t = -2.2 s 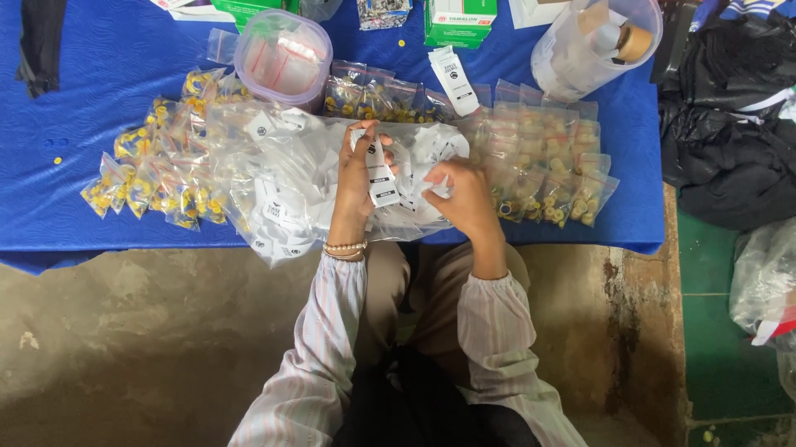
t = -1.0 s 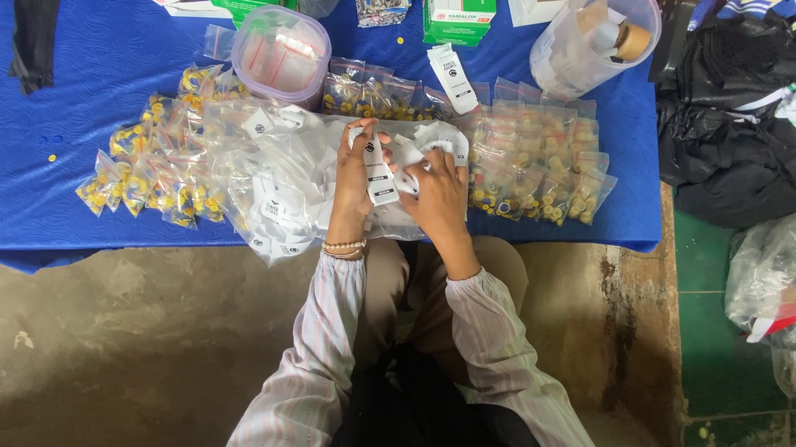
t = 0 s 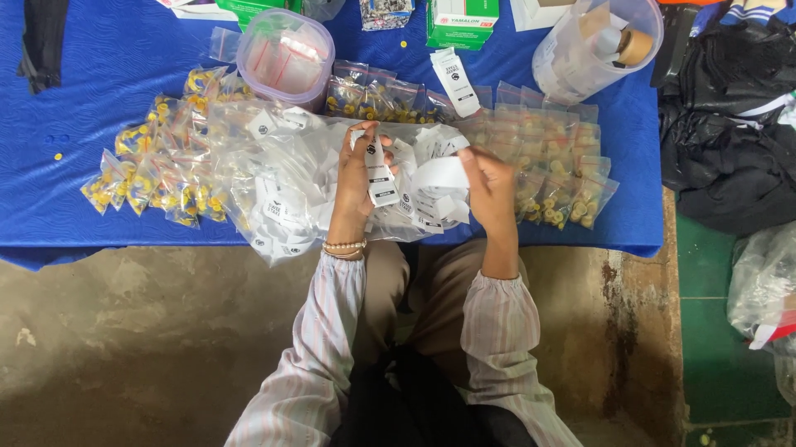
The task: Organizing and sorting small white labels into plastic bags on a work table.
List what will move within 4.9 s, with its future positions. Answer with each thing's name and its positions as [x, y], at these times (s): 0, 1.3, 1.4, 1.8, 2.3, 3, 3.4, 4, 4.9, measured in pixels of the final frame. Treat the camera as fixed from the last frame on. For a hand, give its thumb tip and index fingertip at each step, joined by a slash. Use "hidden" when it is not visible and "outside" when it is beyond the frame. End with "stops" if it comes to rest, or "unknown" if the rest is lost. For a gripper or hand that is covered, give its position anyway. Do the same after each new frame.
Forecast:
stack of white labels: [379, 171] [378, 173] [379, 172] [378, 171] [378, 172] [377, 172] [378, 173] [379, 173] [371, 156]
white printed label: hidden hidden hidden hidden hidden hidden [453, 172] [444, 156] hidden
left hand: [369, 130]/[374, 125] [370, 131]/[376, 127] [370, 130]/[376, 127] [368, 129]/[375, 126] [368, 131]/[374, 127] [366, 130]/[372, 126] [368, 131]/[375, 127] [370, 129]/[377, 126] [343, 129]/[340, 102]
right hand: [464, 149]/[466, 186] [415, 197]/[420, 192] [417, 193]/[421, 179] [434, 197]/[427, 183] [437, 182]/[445, 187] [422, 194]/[446, 138] [459, 160]/[460, 148] [459, 167]/[466, 154] [380, 172]/[384, 162]

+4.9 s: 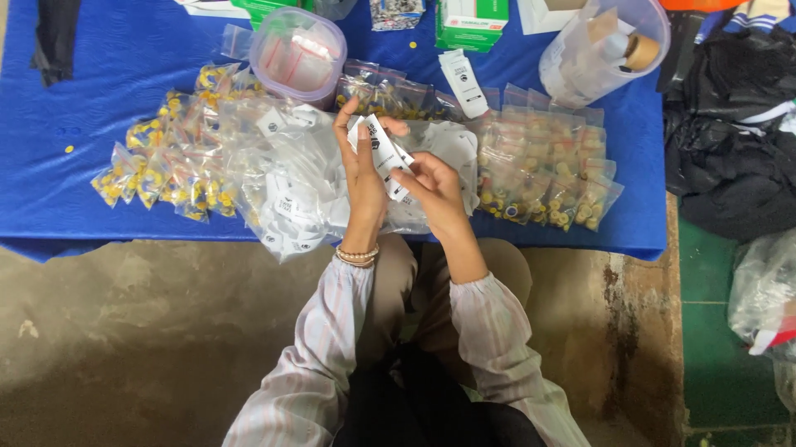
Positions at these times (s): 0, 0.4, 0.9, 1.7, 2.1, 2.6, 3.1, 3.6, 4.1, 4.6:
stack of white labels: [384, 156] [369, 150] [371, 148] [387, 153] [390, 150] [390, 151] stops
left hand: [359, 130]/[356, 102] [355, 163]/[345, 125] [359, 164]/[347, 127] [368, 160]/[367, 128] [371, 164]/[374, 134] [374, 164]/[373, 132] [380, 158]/[381, 139] stops
right hand: [391, 173]/[395, 162] [379, 158]/[381, 145] [398, 140]/[392, 130] [400, 160]/[400, 140] [423, 164]/[420, 141] [422, 160]/[417, 156] [417, 159]/[417, 153] [412, 157]/[412, 148] [405, 172]/[398, 131] [394, 162]/[387, 140]

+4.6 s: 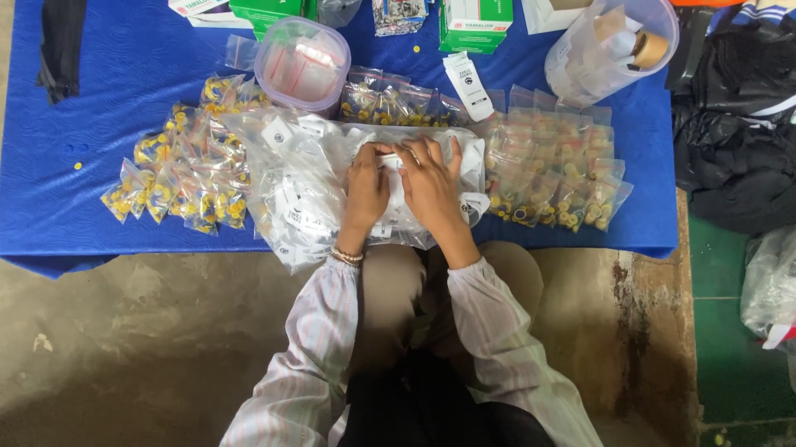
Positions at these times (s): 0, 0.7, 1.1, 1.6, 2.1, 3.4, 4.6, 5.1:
stack of white labels: [392, 160] [384, 159] [393, 168] [399, 170] [408, 166] [432, 185] [476, 89] [476, 89]
left hand: [386, 169]/[390, 149] [372, 149]/[355, 121] [374, 151]/[376, 135] [382, 150]/[382, 131] [377, 152]/[393, 120] [375, 145]/[382, 127] [345, 158]/[352, 144] [444, 159]/[469, 151]
right hand: [401, 169]/[394, 147] [390, 163]/[392, 154] [414, 196]/[404, 184] [426, 180]/[423, 181] [422, 179]/[425, 186] [454, 199]/[455, 187] [440, 203]/[453, 178] [446, 208]/[439, 213]

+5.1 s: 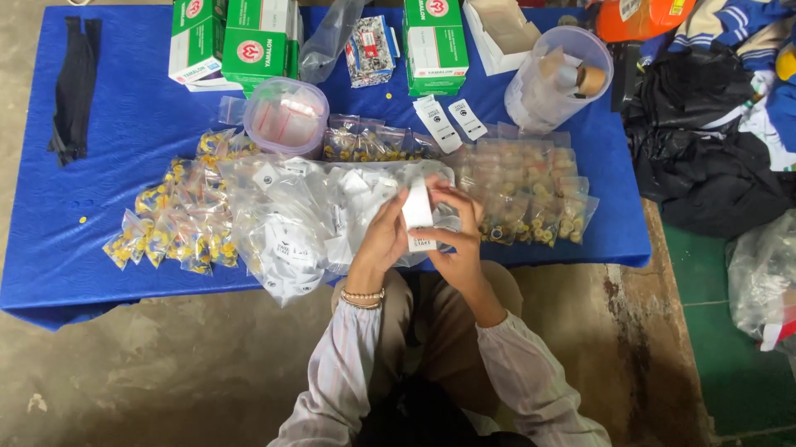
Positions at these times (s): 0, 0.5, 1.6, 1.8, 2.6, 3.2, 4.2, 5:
small bunch of white labels: [418, 214] [376, 189] [393, 199] [387, 198] [401, 221] [404, 226] [389, 209] [361, 199]
white printed label: hidden hidden [423, 198] [417, 199] [398, 187] [387, 154] hidden hidden
left hand: [410, 183]/[433, 176] [356, 181]/[374, 159] [412, 192]/[414, 187] [410, 190]/[409, 191] [410, 197]/[421, 209] [388, 181]/[406, 164] [369, 180]/[387, 163] [355, 183]/[370, 166]
right hand: [416, 226]/[409, 231] [422, 247]/[424, 235] [425, 198]/[429, 203] [410, 213]/[415, 209] [399, 186]/[396, 176] [403, 179]/[416, 165] [405, 235]/[402, 221] [412, 220]/[418, 200]

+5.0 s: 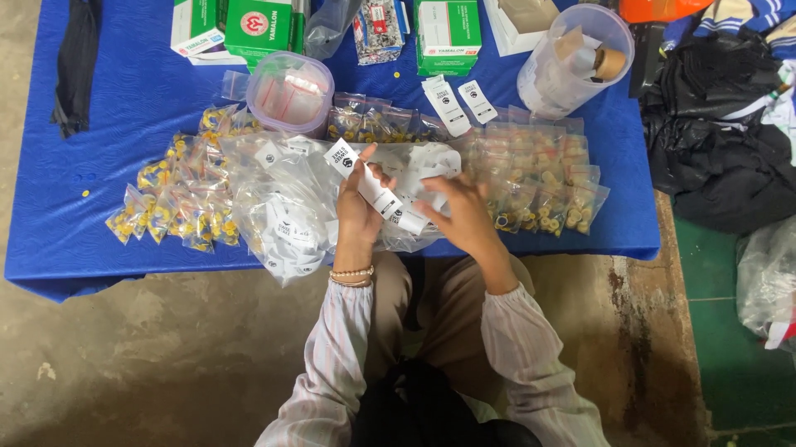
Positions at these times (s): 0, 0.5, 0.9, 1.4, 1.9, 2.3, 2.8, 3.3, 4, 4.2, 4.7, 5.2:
small bunch of white labels: [364, 180] [365, 181] [368, 177] [366, 183] [373, 182] [372, 178] [357, 182] [371, 183] [385, 186] [390, 189] [346, 183] [329, 193]
white printed label: [404, 219] [375, 86] [368, 177] hidden hidden hidden hidden hidden hidden hidden hidden hidden
white printed label: hidden hidden hidden hidden hidden hidden [416, 207] [429, 181] [412, 182] [422, 172] [400, 147] [375, 170]
left hand: [358, 163]/[374, 147] [362, 165]/[376, 150] [360, 158]/[381, 148] [361, 161]/[374, 151] [391, 165]/[388, 149] [401, 175]/[395, 155] [366, 161]/[367, 151] [360, 155]/[387, 150] [405, 167]/[405, 169] [420, 179]/[413, 172] [338, 157]/[343, 151] [303, 176]/[317, 166]
right hand: [415, 204]/[422, 183] [399, 136]/[409, 135] [391, 194]/[398, 178] [424, 232]/[414, 216] [440, 168]/[441, 165] [436, 149]/[434, 138] [429, 218]/[418, 194] [418, 176]/[426, 173] [406, 165]/[418, 148] [420, 142]/[419, 135] [424, 153]/[438, 143] [449, 175]/[468, 158]

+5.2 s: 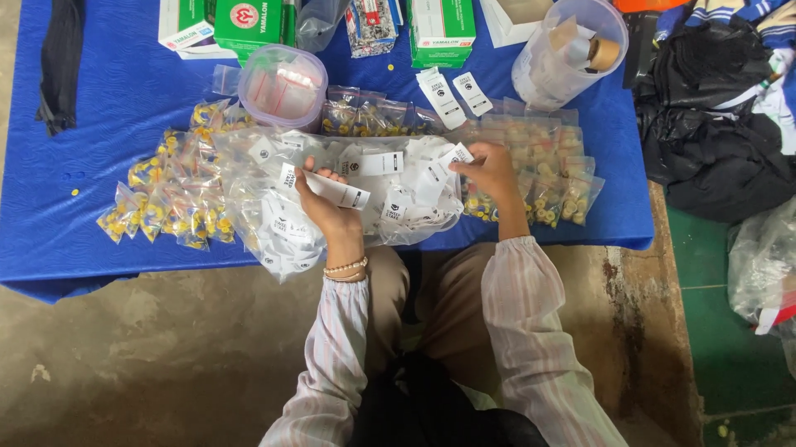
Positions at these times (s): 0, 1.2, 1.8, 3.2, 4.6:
small bunch of white labels: [325, 187] [373, 173] [371, 174] [399, 176] [386, 170]
short white printed label: [450, 163] [477, 90] [473, 82] [473, 82] hidden
short white printed label: hidden hidden hidden [431, 153] [474, 83]
left hand: [298, 170]/[311, 161] [384, 155]/[391, 148] [379, 154]/[386, 147] [426, 170]/[420, 174] [426, 182]/[412, 162]
right hand: [445, 168]/[464, 150] [480, 85]/[482, 74] [430, 204]/[429, 182] [431, 164]/[432, 162] [427, 156]/[418, 147]

